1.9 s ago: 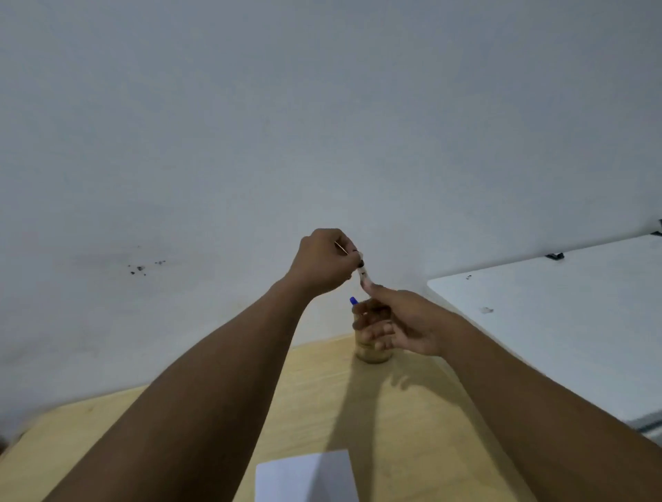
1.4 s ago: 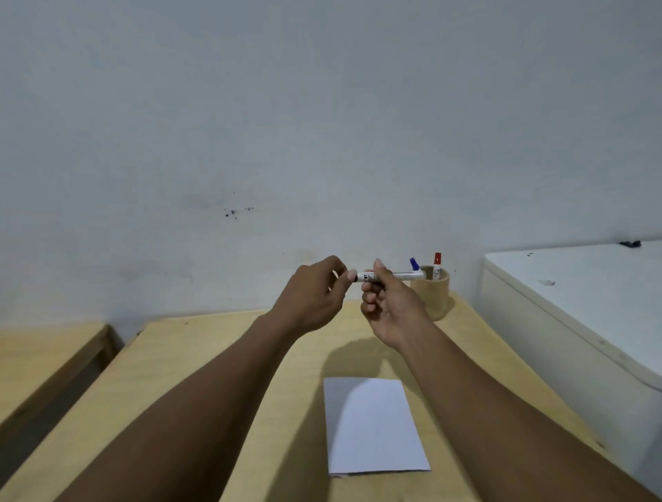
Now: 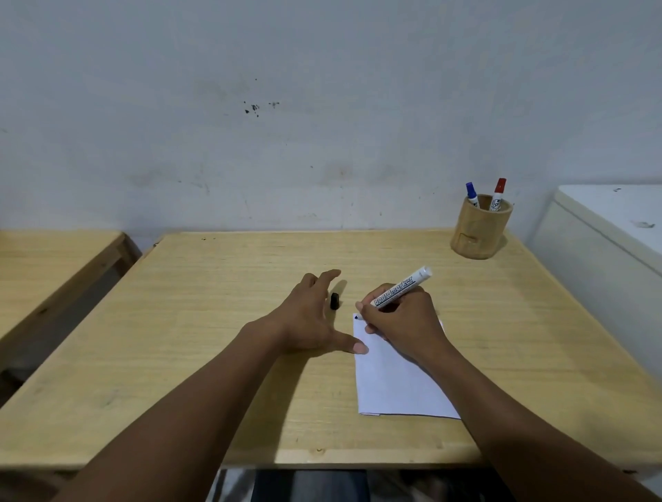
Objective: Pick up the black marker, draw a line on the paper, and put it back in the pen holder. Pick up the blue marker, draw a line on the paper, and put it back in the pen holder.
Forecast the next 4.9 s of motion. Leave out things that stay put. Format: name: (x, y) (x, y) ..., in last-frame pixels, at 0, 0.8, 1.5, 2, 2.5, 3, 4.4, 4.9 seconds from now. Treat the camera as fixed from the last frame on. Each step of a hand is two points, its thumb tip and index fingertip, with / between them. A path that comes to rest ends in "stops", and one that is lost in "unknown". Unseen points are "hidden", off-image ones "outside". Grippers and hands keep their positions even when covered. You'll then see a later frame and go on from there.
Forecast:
white marker with black cap: (396, 291) (445, 243) (494, 179) (484, 183) (500, 202) stops
white marker with blue cap: (473, 197) (473, 197) (473, 197) (473, 197) (473, 197) (486, 168) (405, 300) (401, 304)
left hand: (364, 351)/(340, 269) (346, 279)/(344, 282) (445, 178)/(445, 190) (471, 153)/(463, 160) (480, 176)/(488, 172) (472, 135)/(473, 140) (353, 305)/(328, 299) (362, 339)/(335, 291)
right hand: (360, 306)/(366, 310) (407, 235)/(412, 243) (464, 170)/(460, 179) (542, 178)/(536, 203) (525, 186)/(525, 194) (505, 167)/(495, 190) (367, 297)/(378, 310) (362, 312)/(373, 317)

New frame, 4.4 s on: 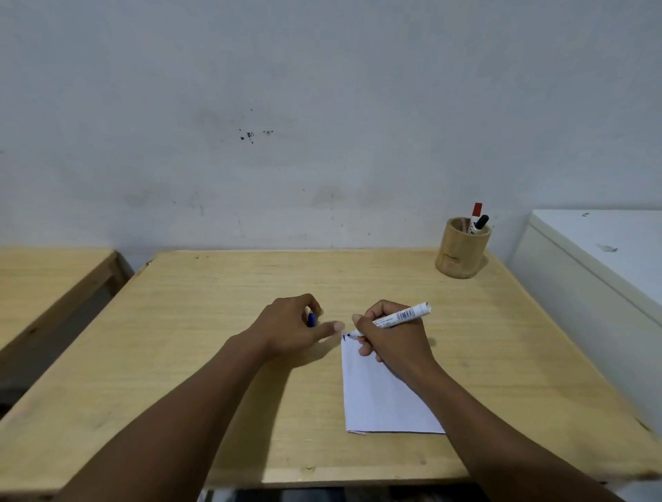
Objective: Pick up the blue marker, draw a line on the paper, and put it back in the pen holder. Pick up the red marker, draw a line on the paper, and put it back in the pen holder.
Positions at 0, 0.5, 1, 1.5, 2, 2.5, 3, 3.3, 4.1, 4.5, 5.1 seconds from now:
white marker with blue cap: (392, 319) (388, 323) (435, 254) (474, 212) (448, 199) (460, 193) (468, 225) stops
white marker with red cap: (475, 216) (475, 216) (475, 216) (475, 216) (475, 216) (475, 216) (475, 216) (476, 212) (408, 221) (413, 261) (390, 306)
left hand: (343, 324)/(319, 317) (351, 357)/(325, 309) (338, 277)/(335, 280) (423, 212)/(424, 221) (422, 188)/(417, 194) (455, 165)/(446, 172) (483, 203)/(474, 196) (485, 198)/(476, 196) (369, 210)/(367, 225) (318, 312)/(322, 319) (343, 342)/(333, 322)
right hand: (355, 316)/(366, 329) (351, 331)/(362, 336) (405, 246)/(402, 249) (450, 210)/(445, 214) (468, 200)/(474, 224) (503, 202)/(502, 214) (505, 203)/(502, 214) (513, 199)/(509, 209) (390, 206)/(386, 218) (388, 261)/(382, 267) (354, 319)/(363, 324)

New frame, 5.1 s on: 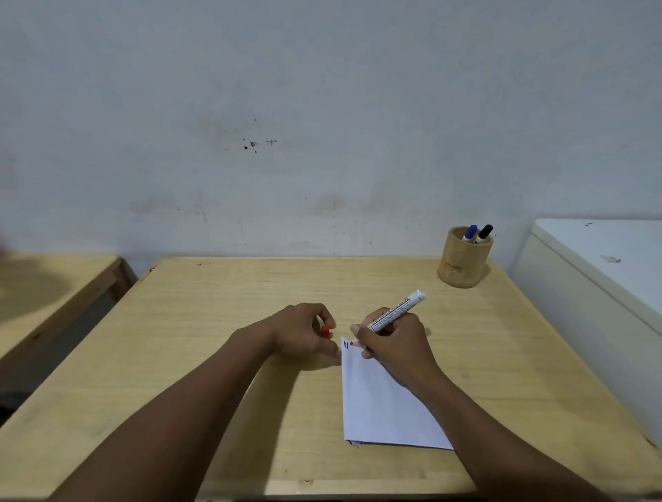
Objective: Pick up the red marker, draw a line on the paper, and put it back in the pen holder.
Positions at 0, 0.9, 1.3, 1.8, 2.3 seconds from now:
white marker with red cap: (391, 316) (404, 305) (452, 239) (482, 208) (467, 195)
left hand: (343, 351)/(334, 330) (342, 353)/(334, 330) (353, 266)/(355, 268) (425, 218)/(429, 222) (438, 184)/(437, 188)
right hand: (354, 328)/(363, 333) (368, 308)/(371, 316) (424, 241)/(417, 244) (448, 209)/(444, 219) (501, 182)/(500, 211)

